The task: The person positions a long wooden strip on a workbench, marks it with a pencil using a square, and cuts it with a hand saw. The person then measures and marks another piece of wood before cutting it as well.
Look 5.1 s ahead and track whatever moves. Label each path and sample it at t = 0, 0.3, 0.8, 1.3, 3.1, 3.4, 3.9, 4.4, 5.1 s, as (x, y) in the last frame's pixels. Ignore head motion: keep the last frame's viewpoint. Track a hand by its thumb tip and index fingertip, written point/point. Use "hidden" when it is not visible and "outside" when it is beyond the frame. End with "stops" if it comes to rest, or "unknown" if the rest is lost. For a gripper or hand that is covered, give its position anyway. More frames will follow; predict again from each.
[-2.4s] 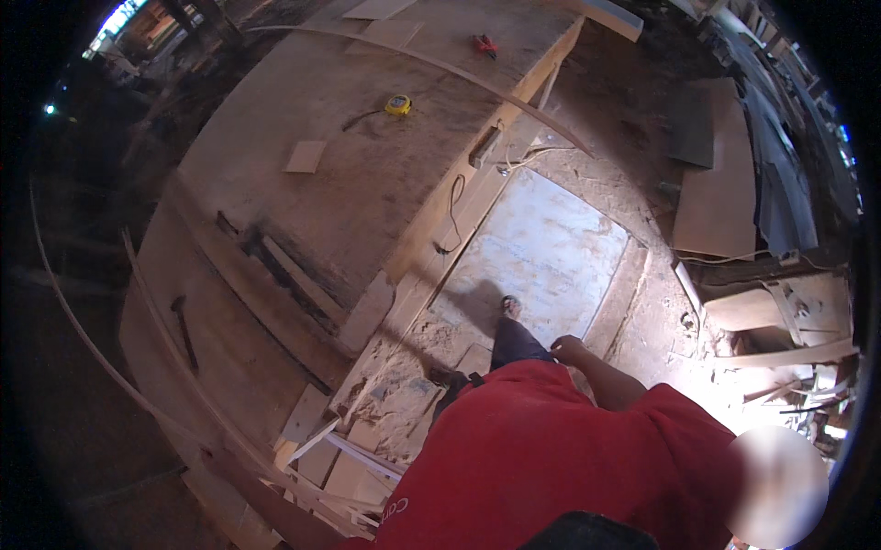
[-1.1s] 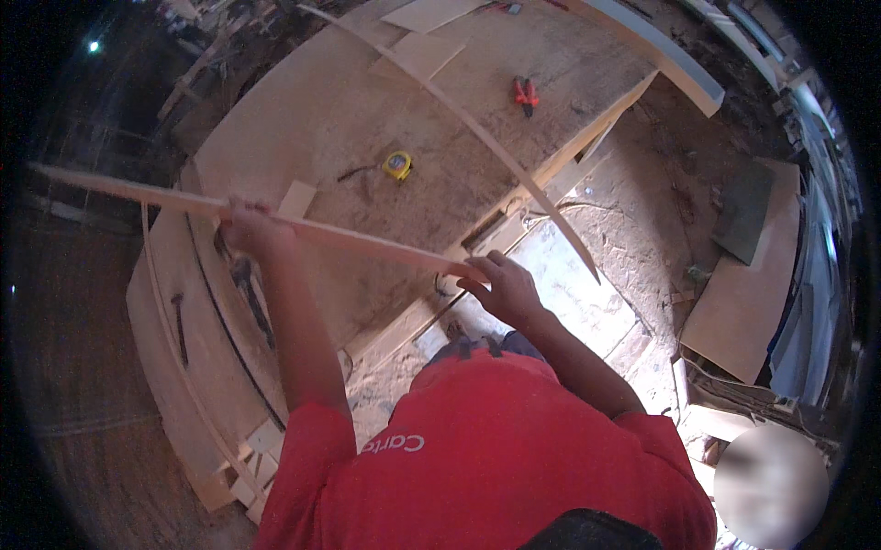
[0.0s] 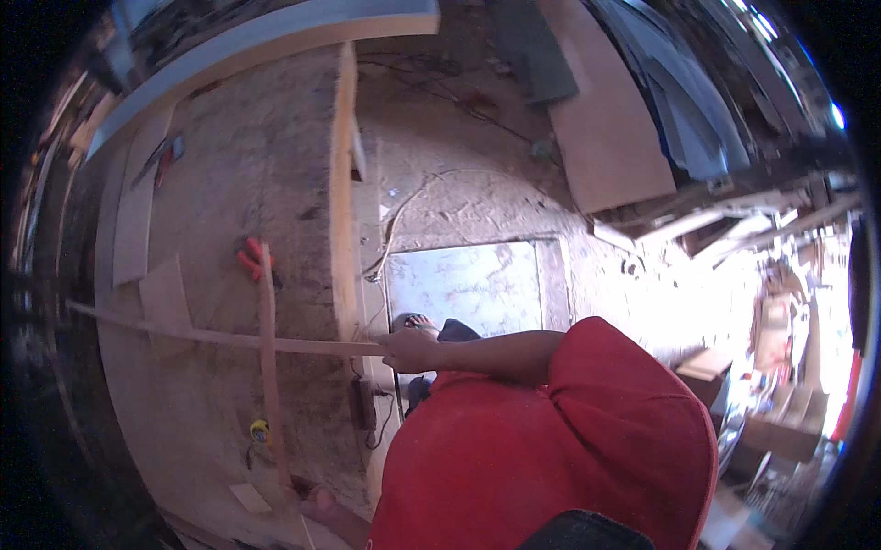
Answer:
long thin wooden strip: (255, 342) (297, 340) (294, 358) (277, 255) (293, 115) stops
long thin wooden strip with pointed tip: (275, 426) (245, 396) (248, 405) (250, 415) (269, 404) (289, 440) (279, 405) (286, 415) (286, 376)
metal try square: (162, 151) (162, 151) (162, 151) (162, 151) (162, 144) (167, 166) (167, 163) (171, 147) (275, 179)
blue pencil: hidden hidden hidden (139, 162) (138, 136) (148, 165) (153, 142) (165, 125) (260, 138)
left hand: (284, 489)/(281, 481) (260, 444)/(251, 438) (263, 448)/(252, 439) (258, 479)/(254, 464) (322, 287)/(283, 292) (323, 281)/(287, 289) (334, 287)/(300, 299) (318, 294)/(292, 295) (286, 246)/(270, 240)
right hand: (386, 362)/(385, 348) (402, 351)/(408, 338) (438, 363)/(442, 351) (460, 253)/(466, 241) (170, 139)/(171, 137) (167, 170)/(168, 167) (182, 157)/(179, 142) (190, 139)/(195, 130) (310, 174)/(317, 170)

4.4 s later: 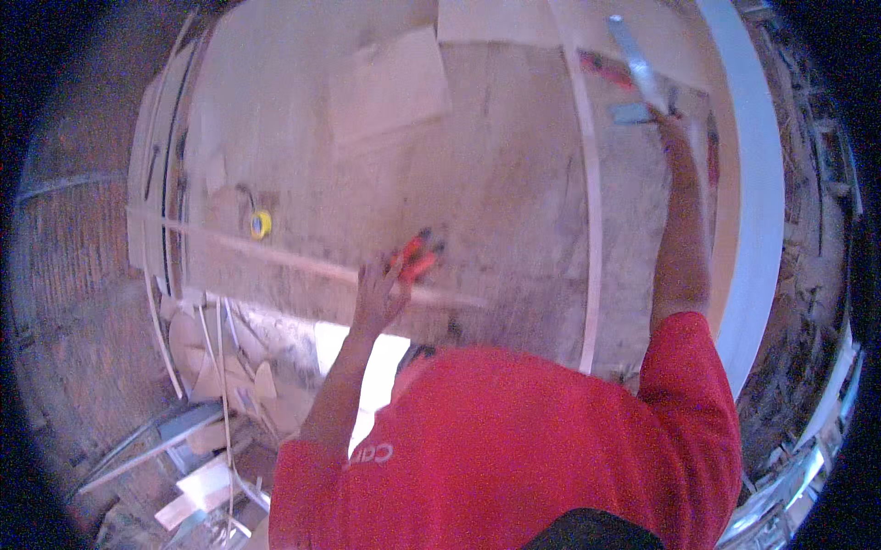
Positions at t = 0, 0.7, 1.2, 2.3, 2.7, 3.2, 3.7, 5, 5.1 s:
long thin wooden strip with pointed tip: (282, 257) (314, 270) (306, 304) (309, 300) (308, 298) (308, 297) (308, 298) (291, 276) (289, 280)
metal try square: (643, 80) (515, 305) (485, 282) (482, 265) (485, 256) (489, 249) (495, 243) (630, 222) (630, 222)
blue pencil: (672, 104) (509, 391) (478, 371) (453, 415) (503, 399) (458, 369) (457, 366) (647, 260) (647, 260)
left hand: (406, 285)/(406, 259) (440, 292)/(452, 272) (442, 337)/(460, 302) (434, 328)/(455, 303) (437, 323)/(453, 301) (441, 321)/(453, 304) (441, 323)/(459, 304) (400, 294)/(403, 274) (396, 300)/(399, 281)
right hand: (651, 108)/(665, 113) (506, 348)/(520, 340) (463, 328)/(477, 320) (475, 360)/(487, 350) (504, 356)/(512, 346) (479, 352)/(484, 329) (479, 355)/(485, 331) (509, 254)/(512, 218) (461, 260)/(452, 224)

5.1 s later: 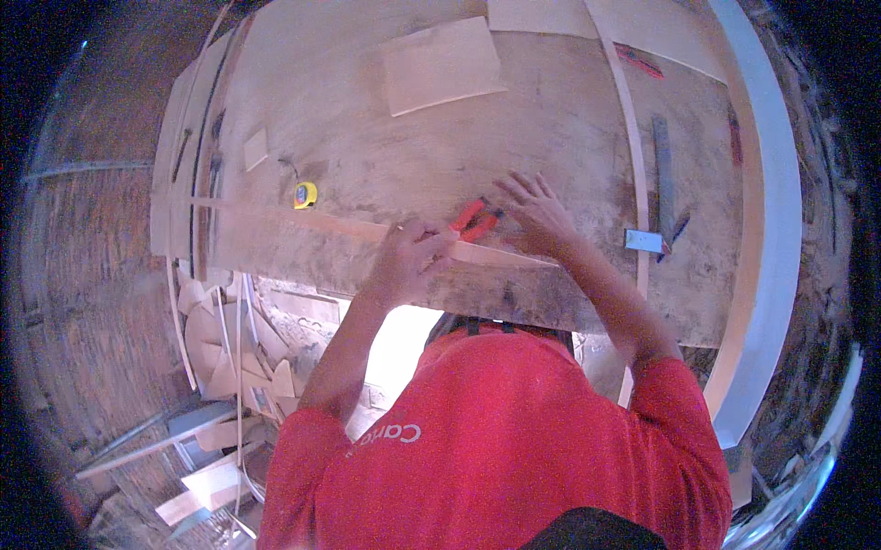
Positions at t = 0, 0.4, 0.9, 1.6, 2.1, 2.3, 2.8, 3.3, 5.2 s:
long thin wooden strip with pointed tip: (344, 227) (352, 216) (397, 230) (450, 248) stops
red-handled pliers: (474, 221) (510, 239) (510, 278) stops
left hand: (447, 259)/(452, 239) (478, 246)/(480, 222) (516, 249)/(523, 233) (481, 377)/(494, 366) (493, 393)/(507, 385) (486, 382)/(500, 374) (466, 450)/(473, 440) outside outside
right hand: (506, 232)/(498, 196) (516, 255)/(535, 233) (508, 311)/(534, 313) (497, 442)/(504, 439) (383, 449)/(378, 446) (344, 396)/(343, 394) (356, 453)/(355, 449) (356, 446)/(354, 442) outside

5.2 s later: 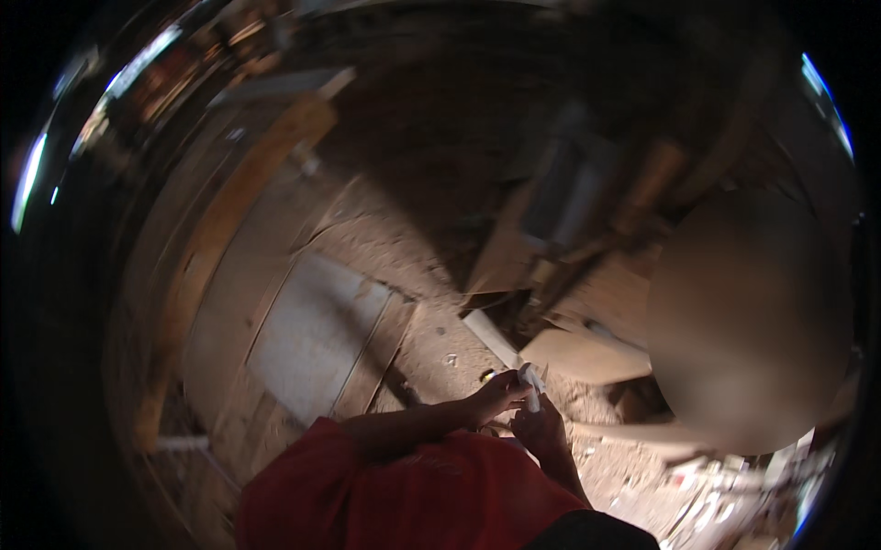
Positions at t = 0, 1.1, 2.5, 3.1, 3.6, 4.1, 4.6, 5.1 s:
long thin wooden strip with pointed tip: (193, 200) (193, 200) (181, 229) stops
small hand saw with white handle: (531, 385) (308, 202) (229, 180) (228, 182) (225, 183) stops
left hand: (529, 387)/(536, 380) (248, 288)/(251, 292) (223, 189)/(220, 195) stops
right hand: (521, 408)/(516, 397) (320, 208)/(322, 201) (231, 183)/(238, 183) (231, 184)/(237, 184) (228, 184)/(234, 184) stops

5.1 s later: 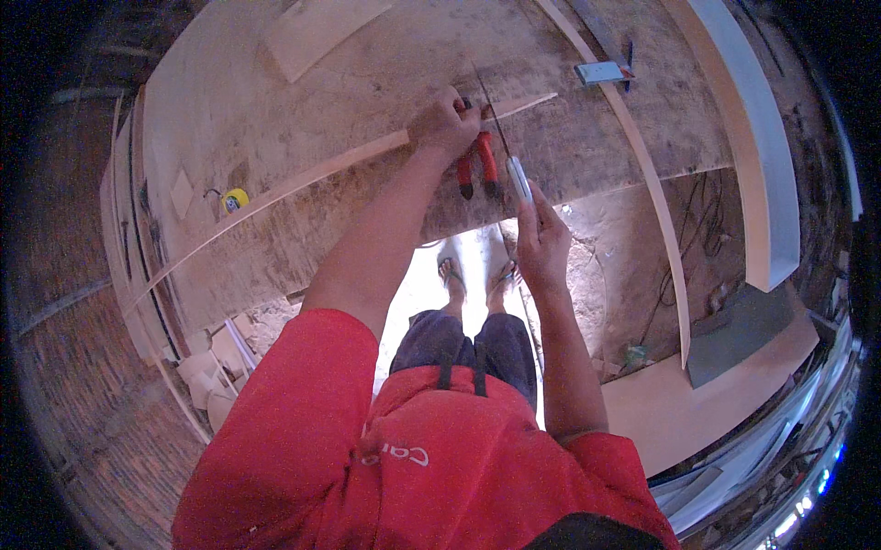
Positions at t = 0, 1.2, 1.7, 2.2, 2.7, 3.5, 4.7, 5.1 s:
long thin wooden strip with pointed tip: (311, 175) (328, 170) stops
small hand saw with white handle: (509, 157) (516, 199) (513, 191) (502, 163) (503, 156) (502, 157) (503, 169) (504, 168)
right hand: (526, 205)/(527, 191) (525, 243)/(531, 224) (523, 235)/(531, 212) (517, 222)/(525, 202) (516, 211)/(523, 190) (512, 212)/(519, 189) (514, 227)/(521, 205) (520, 222)/(524, 200)

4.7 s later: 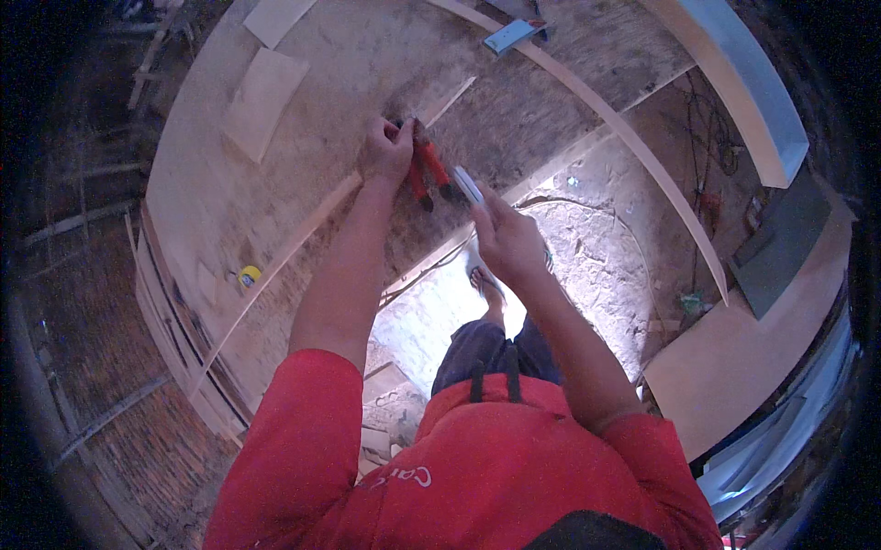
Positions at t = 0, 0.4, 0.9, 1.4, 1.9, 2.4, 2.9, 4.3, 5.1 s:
long thin wooden strip with pointed tip: (303, 231) (303, 229) (303, 231) (302, 230) (304, 230) (305, 229) (303, 227) (304, 229) (286, 254)
small hand saw with white handle: (453, 166) (454, 166) (450, 160) (452, 166) (466, 183) (472, 187) (462, 174) (637, 222) (562, 31)
left hand: (413, 121)/(395, 131) (411, 120)/(392, 131) (410, 120)/(391, 131) (407, 123)/(389, 134) (409, 123)/(390, 134) (411, 122)/(392, 133) (407, 122)/(389, 134) (410, 168)/(388, 162) (437, 349)/(427, 353)
right hand: (483, 217)/(486, 193) (486, 210)/(488, 187) (479, 202)/(479, 182) (481, 211)/(483, 188) (491, 224)/(493, 202) (496, 229)/(497, 205) (491, 219)/(494, 196) (644, 279)/(651, 242) (583, 101)/(576, 70)

